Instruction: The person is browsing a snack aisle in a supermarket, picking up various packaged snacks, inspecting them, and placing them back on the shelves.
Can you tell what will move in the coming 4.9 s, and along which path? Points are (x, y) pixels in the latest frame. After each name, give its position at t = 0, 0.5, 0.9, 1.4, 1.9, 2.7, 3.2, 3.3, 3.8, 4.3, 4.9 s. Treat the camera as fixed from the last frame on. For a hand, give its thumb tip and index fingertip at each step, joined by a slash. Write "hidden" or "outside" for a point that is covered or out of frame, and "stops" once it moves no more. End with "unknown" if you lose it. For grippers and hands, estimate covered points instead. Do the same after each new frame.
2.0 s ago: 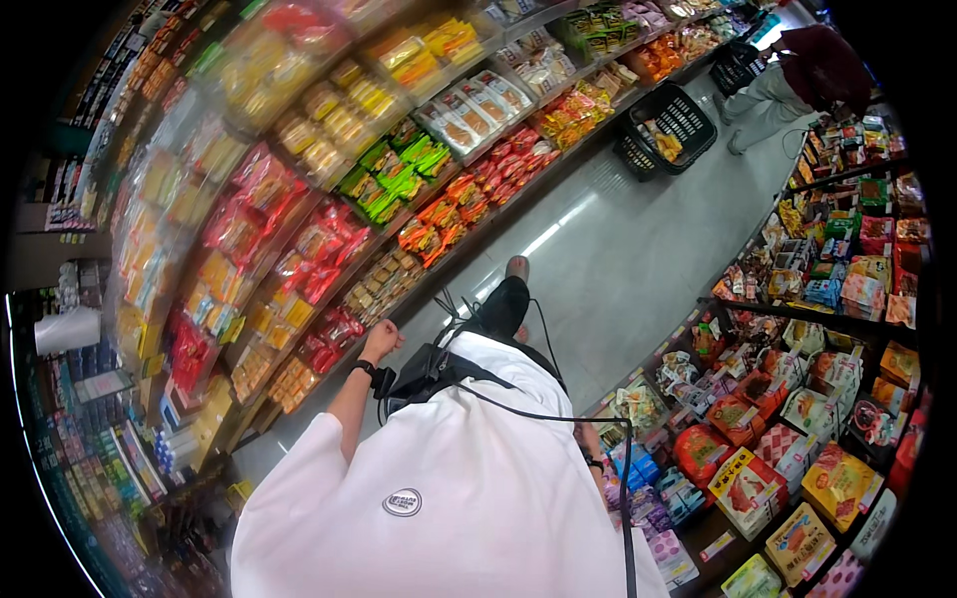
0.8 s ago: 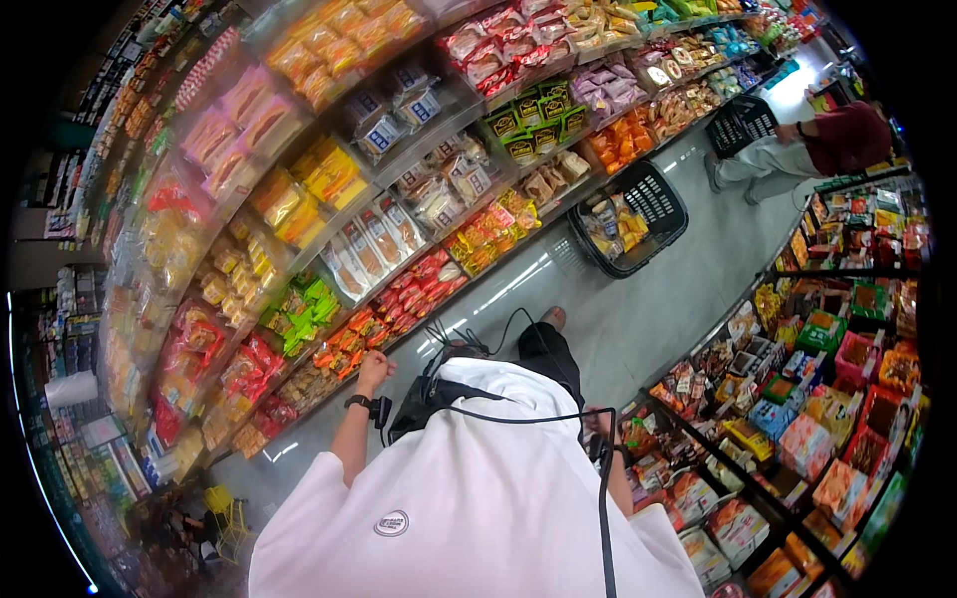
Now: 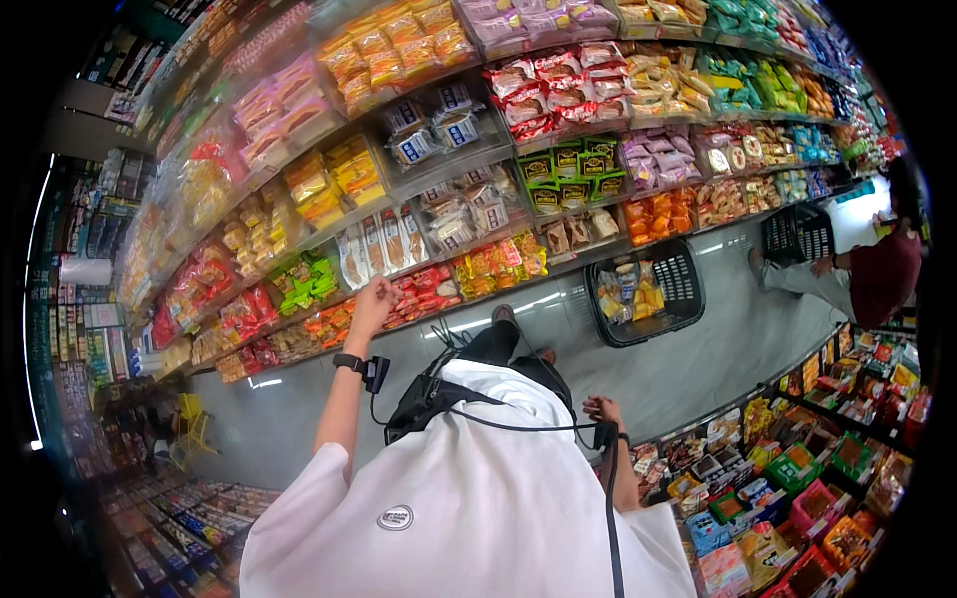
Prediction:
left hand: (388, 290)/(389, 288) (447, 219)/(453, 215) (491, 230)/(494, 218) (503, 241)/(499, 243) (505, 234)/(496, 242) (503, 232)/(493, 211) (496, 236)/(495, 222) (498, 235)/(495, 222) (490, 231)/(489, 219) (446, 271)/(448, 267) (413, 297)/(415, 286)
right hand: (595, 391)/(588, 392) (606, 385)/(598, 383) (622, 392)/(613, 392) (642, 363)/(632, 364) (656, 338)/(647, 339) (662, 324)/(653, 326) (646, 364)/(637, 365) (647, 363)/(638, 364) (650, 306)/(643, 306) (600, 223)/(599, 216) (591, 217)/(592, 208)

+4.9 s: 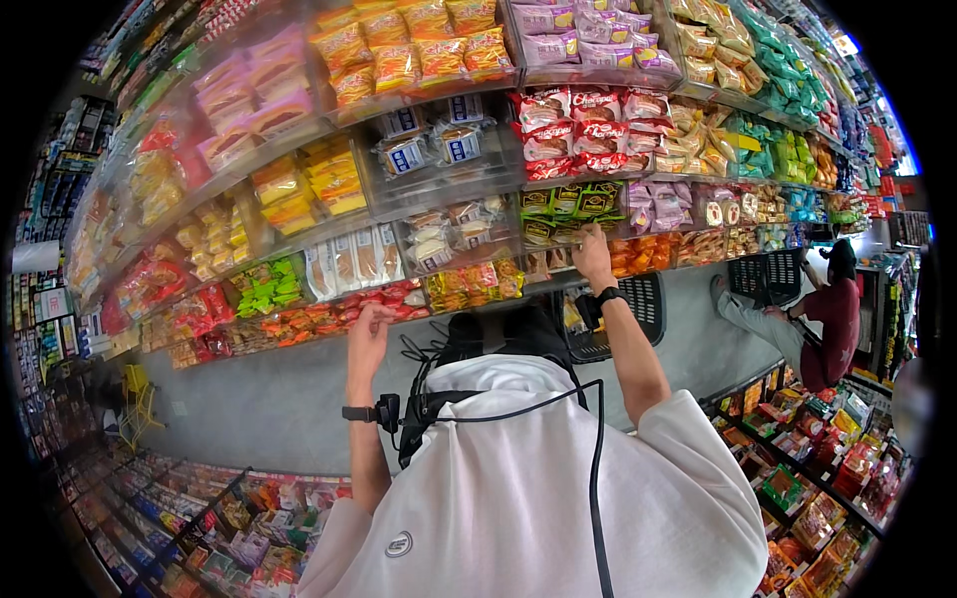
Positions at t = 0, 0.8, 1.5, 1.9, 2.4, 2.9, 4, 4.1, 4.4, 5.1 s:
green and brown snack packet: (580, 235) (543, 218) (434, 275) (433, 290) (460, 316) (582, 251) (441, 321) (441, 321) (442, 329) (425, 341)
left hand: (383, 319)/(387, 309) (419, 278)/(427, 241) (438, 338)/(407, 256) (428, 331)/(404, 273) (443, 352)/(431, 292) (429, 346)/(432, 298) (417, 315)/(417, 301) (417, 316)/(416, 302) (417, 323)/(419, 310) (404, 331)/(418, 324)
right hand: (574, 243)/(576, 233) (577, 255)/(563, 219) (445, 349)/(435, 249) (447, 348)/(434, 271) (493, 298)/(490, 264) (594, 257)/(596, 243) (462, 315)/(456, 302) (462, 316)/(456, 303) (468, 318)/(460, 304) (449, 335)/(445, 321)

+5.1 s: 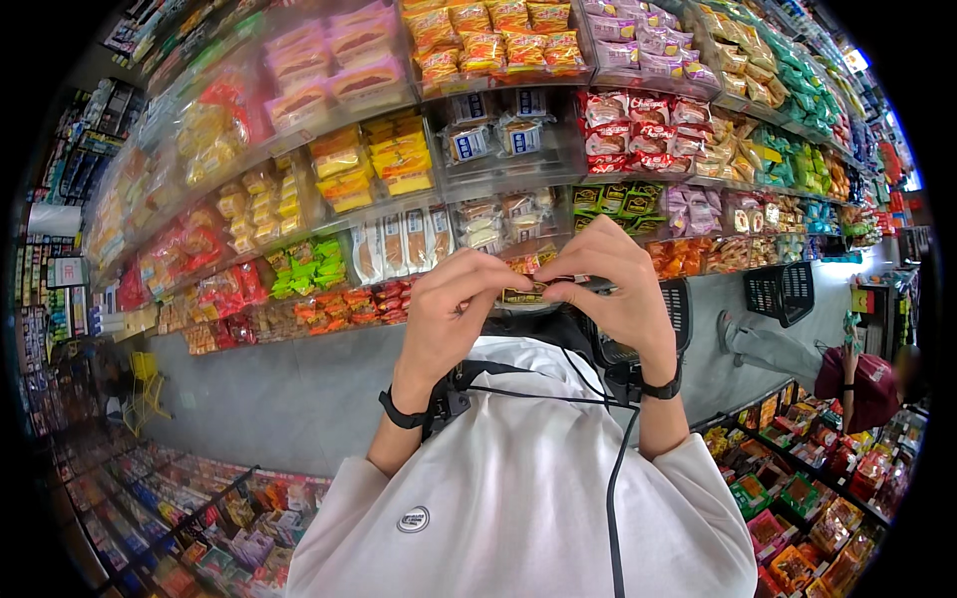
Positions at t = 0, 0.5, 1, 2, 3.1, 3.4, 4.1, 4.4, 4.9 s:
green and brown snack packet: (526, 290) (528, 286) (518, 285) (509, 282) (517, 277) (513, 283) (511, 288) (513, 286) (517, 275)
left hand: (501, 282)/(520, 273) (498, 288)/(516, 281) (501, 291)/(509, 276) (490, 285)/(491, 277) (502, 278)/(499, 263) (498, 282)/(496, 267) (498, 286)/(498, 273) (494, 289)/(499, 275) (499, 274)/(499, 263)
right hand: (552, 284)/(551, 268) (543, 279)/(542, 269) (534, 282)/(531, 267) (514, 285)/(513, 263) (528, 275)/(534, 260) (525, 283)/(527, 268) (527, 282)/(527, 271) (529, 283)/(529, 271) (535, 268)/(535, 255)

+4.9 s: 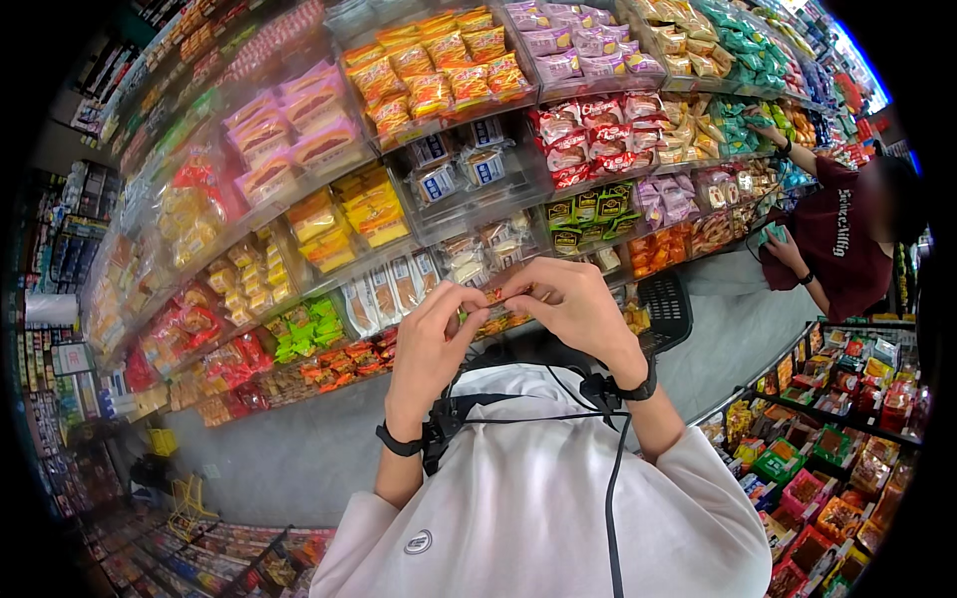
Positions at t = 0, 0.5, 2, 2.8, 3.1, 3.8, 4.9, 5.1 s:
green and brown snack packet: (498, 309) (508, 307) (512, 306) (522, 309) (522, 300) (520, 306) (567, 277) (579, 271)
left hand: (481, 312)/(480, 301) (490, 302)/(493, 295) (513, 309)/(507, 296) (511, 310)/(509, 291) (508, 302)/(503, 286) (504, 307)/(500, 294) (557, 276)/(551, 269) (568, 269)/(562, 262)
right hand: (513, 299)/(512, 287) (514, 302)/(513, 288) (536, 315)/(539, 303) (535, 300)/(527, 292) (528, 299)/(524, 283) (534, 304)/(537, 292) (592, 276)/(588, 268) (600, 267)/(596, 259)

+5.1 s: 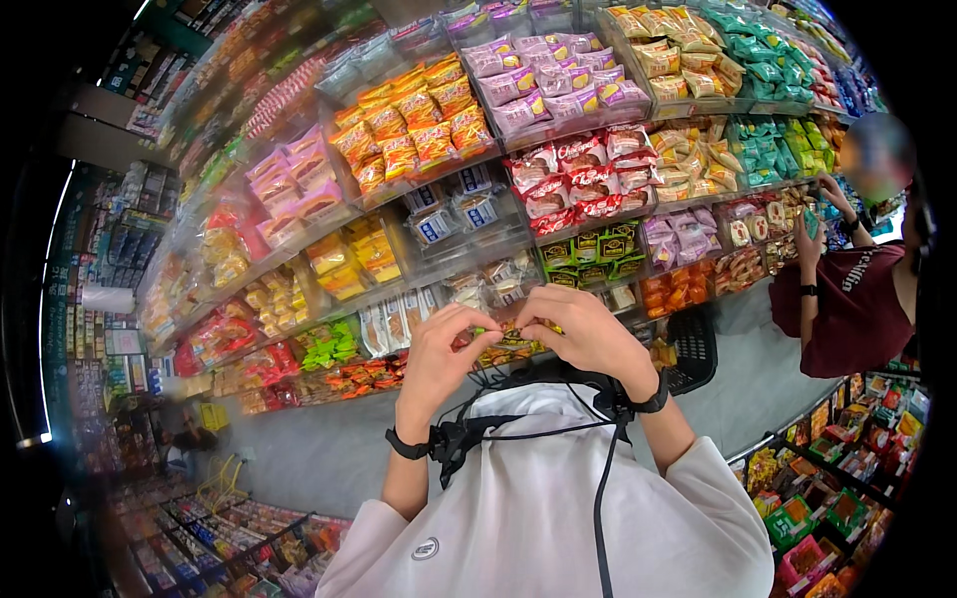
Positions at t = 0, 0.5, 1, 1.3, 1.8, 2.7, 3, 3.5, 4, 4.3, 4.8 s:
green and brown snack packet: (508, 333) (530, 334) (552, 332) (561, 328) (547, 336) (526, 324) (513, 318) (503, 313) (495, 311) stops
left hand: (498, 331)/(493, 324) (515, 336)/(508, 329) (538, 331)/(533, 322) (547, 328)/(542, 317) (533, 335)/(530, 323) (510, 327)/(507, 313) (496, 316)/(492, 303) (487, 310)/(484, 296) (479, 314)/(478, 300) stops
right hand: (529, 331)/(529, 322) (552, 333)/(544, 323) (576, 326)/(575, 317) (583, 328)/(582, 317) (567, 334)/(559, 320) (547, 322)/(548, 303) (536, 319)/(538, 298) (526, 309)/(527, 294) (520, 303)/(512, 295) (510, 309)/(507, 292) (507, 310)/(506, 290)

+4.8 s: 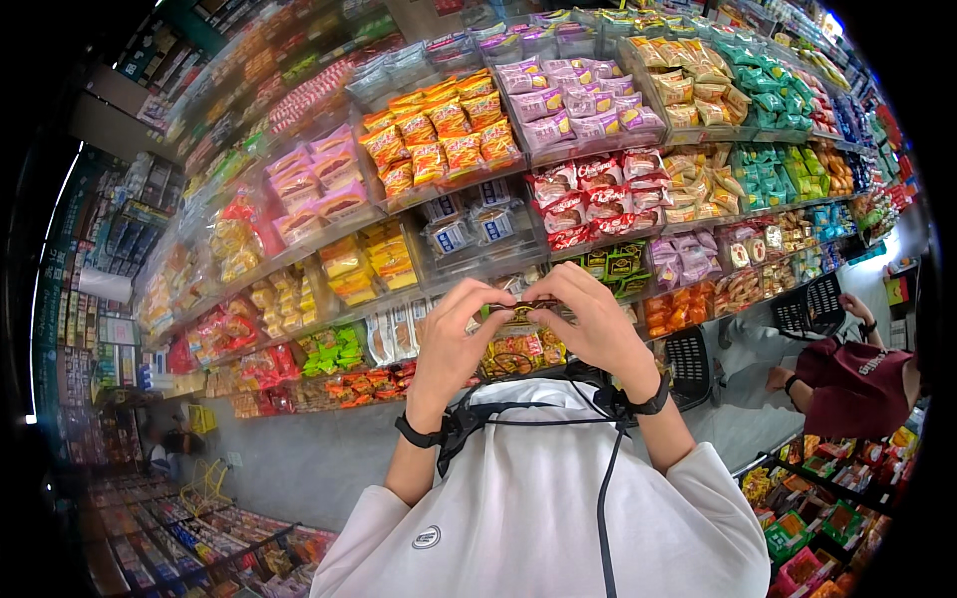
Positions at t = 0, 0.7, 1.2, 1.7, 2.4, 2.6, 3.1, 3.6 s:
green and brown snack packet: (522, 312) (532, 325) (537, 329) (565, 344) (620, 307) (597, 299) (601, 301) (588, 308)
left hand: (507, 313)/(505, 297) (518, 324)/(514, 311) (523, 325)/(522, 307) (552, 342)/(560, 322) (525, 345)/(529, 328) (526, 358)/(527, 340) (511, 368)/(513, 356) (421, 413)/(417, 411)
right hand: (535, 313)/(537, 293) (551, 320)/(553, 310) (558, 333)/(555, 319) (582, 347)/(585, 333) (630, 306)/(631, 295) (604, 298)/(605, 290) (608, 296)/(609, 290) (593, 300)/(590, 295)

